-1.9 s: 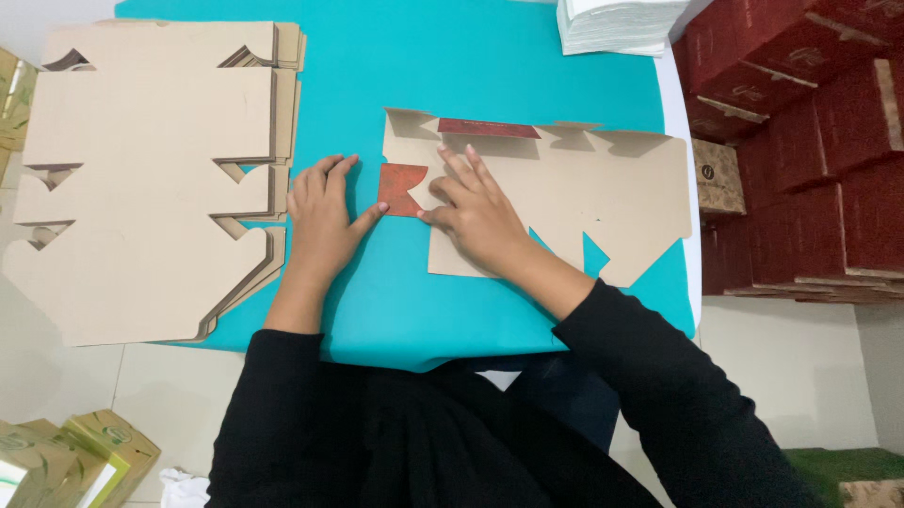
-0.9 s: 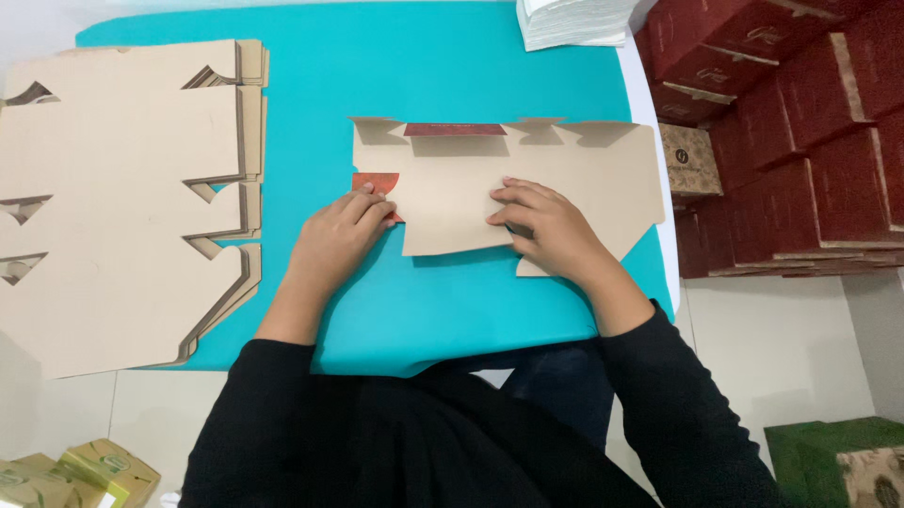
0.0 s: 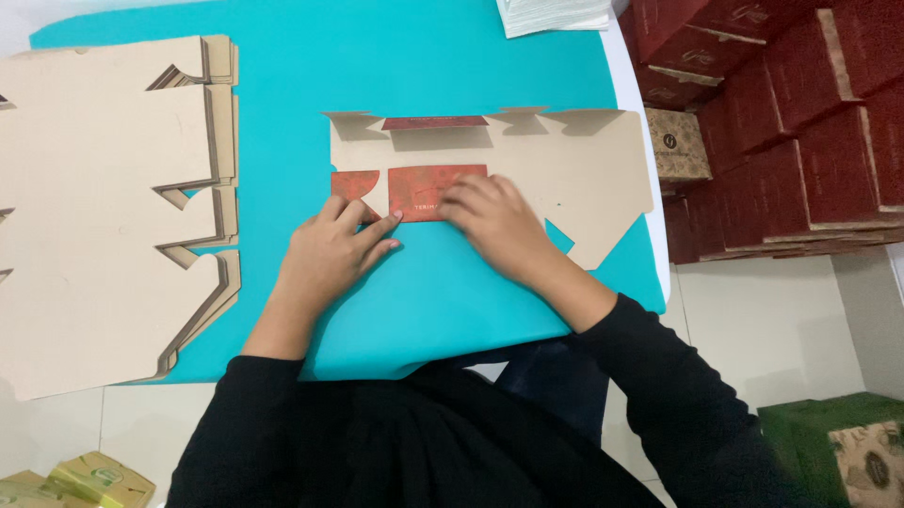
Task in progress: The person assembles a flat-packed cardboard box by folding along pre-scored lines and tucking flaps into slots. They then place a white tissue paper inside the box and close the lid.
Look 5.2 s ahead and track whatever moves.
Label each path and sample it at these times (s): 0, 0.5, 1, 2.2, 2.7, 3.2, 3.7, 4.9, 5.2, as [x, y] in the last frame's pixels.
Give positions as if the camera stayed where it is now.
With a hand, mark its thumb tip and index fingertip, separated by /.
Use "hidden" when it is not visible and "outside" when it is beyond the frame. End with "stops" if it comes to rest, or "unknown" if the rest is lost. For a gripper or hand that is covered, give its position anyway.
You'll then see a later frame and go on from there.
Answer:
red and kraft cardboard box being folded: [489, 172] [489, 173] [490, 176] [489, 169] [486, 169] [484, 166] [468, 163] [454, 161] [451, 163]
left hand: [395, 237]/[391, 223] [397, 244]/[393, 223] [413, 246]/[398, 223] [491, 240]/[492, 216] [494, 252]/[493, 217] [492, 257]/[495, 217] [475, 214]/[470, 203] [503, 218]/[510, 194] [496, 217]/[508, 200]
right hand: [454, 221]/[441, 210] [457, 225]/[449, 221] [568, 204]/[545, 181] [537, 209]/[550, 211] [522, 229]/[512, 218] [557, 224]/[544, 216] [615, 231]/[599, 189] [573, 269]/[580, 207] [587, 237]/[577, 214]

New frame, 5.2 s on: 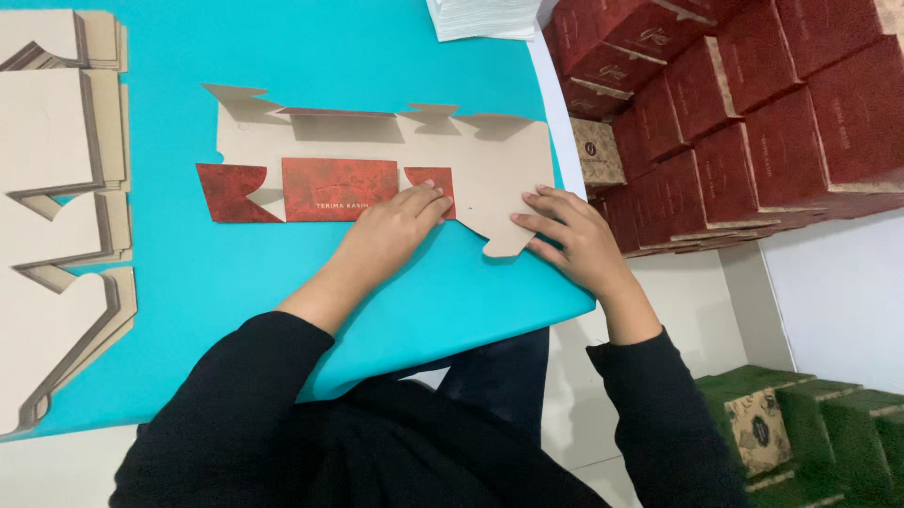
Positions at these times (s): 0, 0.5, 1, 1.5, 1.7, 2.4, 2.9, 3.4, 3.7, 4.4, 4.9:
red and kraft cardboard box being folded: [384, 165] [383, 164] [382, 164] [383, 162] [382, 161] [407, 158] [362, 162] [363, 168] [365, 164] [359, 155] [362, 152]
left hand: [433, 221]/[445, 204] [452, 238]/[463, 217] [461, 241]/[462, 220] [460, 243]/[463, 216] [462, 245]/[464, 217] [439, 274]/[424, 233] [380, 321]/[348, 266] [371, 319]/[353, 276] [368, 313]/[352, 282] [359, 293]/[347, 283] [357, 292]/[342, 276]
right hand: [522, 239]/[512, 217] [516, 201]/[532, 204] [477, 232]/[471, 219] [529, 225]/[520, 216] [552, 223]/[541, 219] [525, 203]/[515, 181] [414, 259]/[421, 224] [418, 320]/[408, 267] [418, 321]/[407, 266] [413, 284]/[411, 271] [384, 316]/[362, 294]

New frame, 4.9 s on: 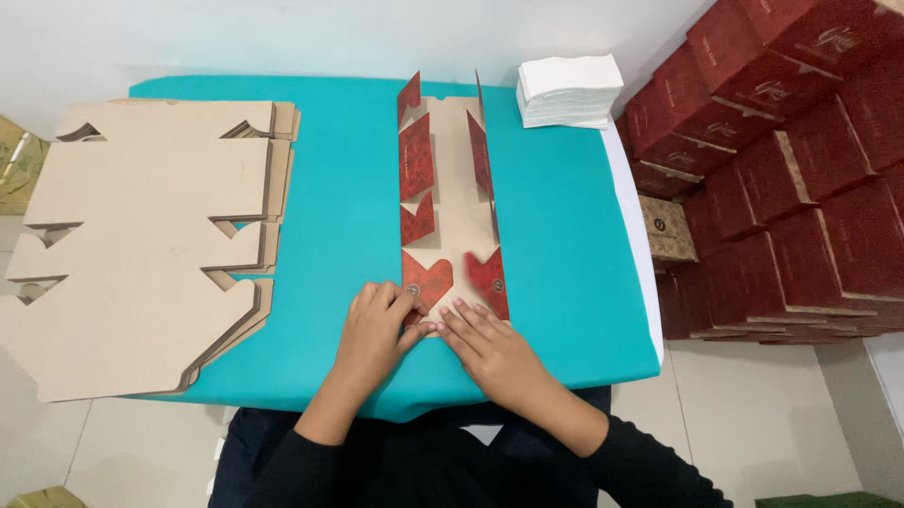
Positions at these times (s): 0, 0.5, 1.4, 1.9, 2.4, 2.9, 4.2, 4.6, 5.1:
red and kraft cardboard box being folded: [452, 212] [452, 211] [455, 210] [452, 213] [459, 200] [469, 190] [456, 173] [452, 164] [448, 158]
left hand: [431, 328]/[421, 313] [430, 330]/[424, 311] [425, 334]/[421, 312] [358, 223]/[363, 201] [362, 182]/[367, 157] [382, 186]/[385, 162] [401, 200]/[391, 191] [401, 199]/[396, 200] [395, 201]/[393, 199]
right hand: [453, 352]/[436, 329] [475, 356]/[457, 323] [508, 343]/[486, 330] [487, 347]/[474, 309] [559, 281]/[561, 281] [482, 241]/[495, 218] [505, 210]/[512, 187] [479, 191]/[465, 174] [467, 176]/[453, 157]

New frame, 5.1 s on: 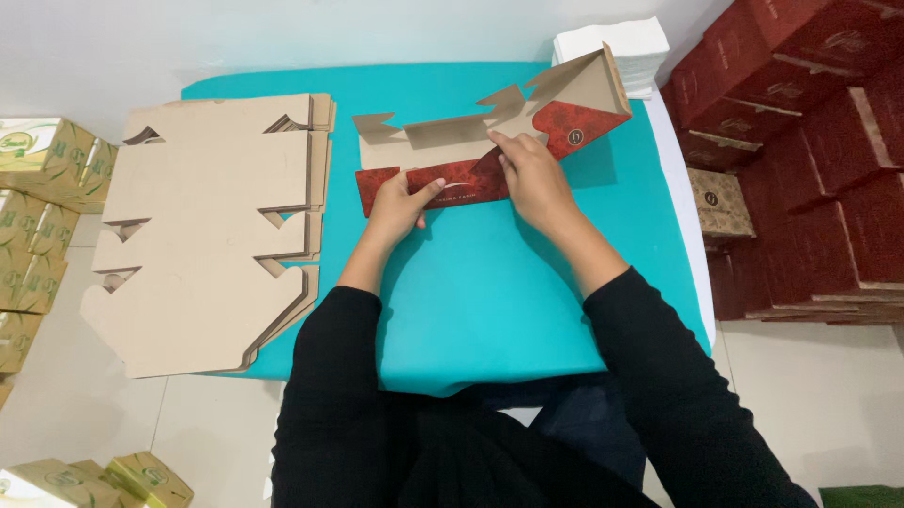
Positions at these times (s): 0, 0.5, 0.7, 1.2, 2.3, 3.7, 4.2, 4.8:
left hand: [434, 187]/[432, 185] [447, 189]/[444, 184] [450, 188]/[447, 184] [445, 188]/[442, 186] [456, 175]/[455, 176] [464, 177]/[466, 176] [457, 180]/[451, 157] [398, 193]/[397, 191]
right hand: [505, 158]/[491, 139] [492, 174]/[475, 158] [490, 175]/[472, 158] [474, 163]/[465, 165] [487, 171]/[484, 168] [479, 171]/[482, 168] [486, 172]/[482, 165] [490, 165]/[481, 160]

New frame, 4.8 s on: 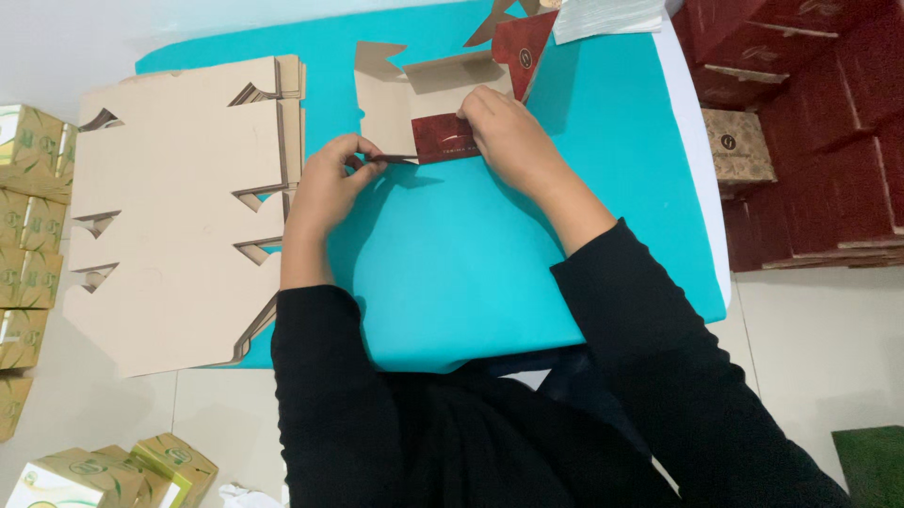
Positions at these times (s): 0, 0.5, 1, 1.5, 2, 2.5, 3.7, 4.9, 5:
red and kraft cardboard box being folded: [456, 87] [459, 88] [460, 87] [465, 86] [470, 86] [447, 93] [432, 88] [424, 82] [421, 81]
left hand: [380, 165]/[378, 163] [428, 143]/[409, 145] [439, 140]/[426, 139] [450, 140]/[447, 126] [443, 131]/[419, 92] [385, 125]/[385, 112] [427, 135]/[436, 99] [425, 143]/[428, 113] [420, 145]/[423, 125]
right hand: [479, 125]/[468, 120] [473, 130]/[468, 129] [473, 128]/[460, 119] [473, 129]/[459, 123] [470, 134]/[463, 130] [492, 124]/[484, 131] [448, 167]/[446, 121] [467, 124]/[461, 112] [467, 122]/[458, 112]

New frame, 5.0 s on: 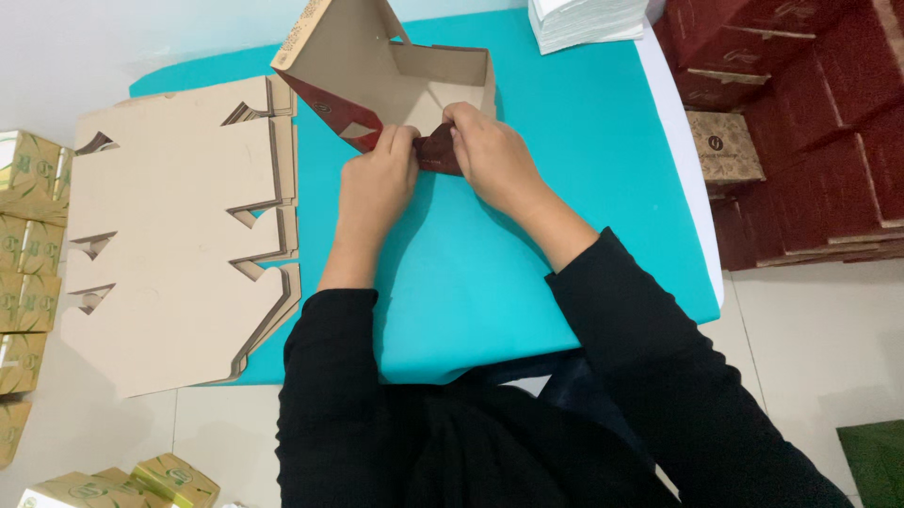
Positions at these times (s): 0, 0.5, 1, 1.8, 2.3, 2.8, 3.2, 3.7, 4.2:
left hand: [410, 155]/[412, 136] [404, 156]/[413, 141] [412, 149]/[411, 140] [412, 193]/[411, 183] [395, 169]/[388, 145] [404, 143]/[388, 113] [392, 137]/[400, 105] [399, 146]/[420, 131] [398, 135]/[399, 137]
right hand: [454, 132]/[446, 123] [447, 140]/[432, 129] [440, 143]/[434, 134] [445, 144]/[425, 138] [445, 146]/[427, 140] [444, 147]/[426, 141] [444, 148]/[419, 135] [455, 142]/[437, 137] [456, 146]/[435, 139]

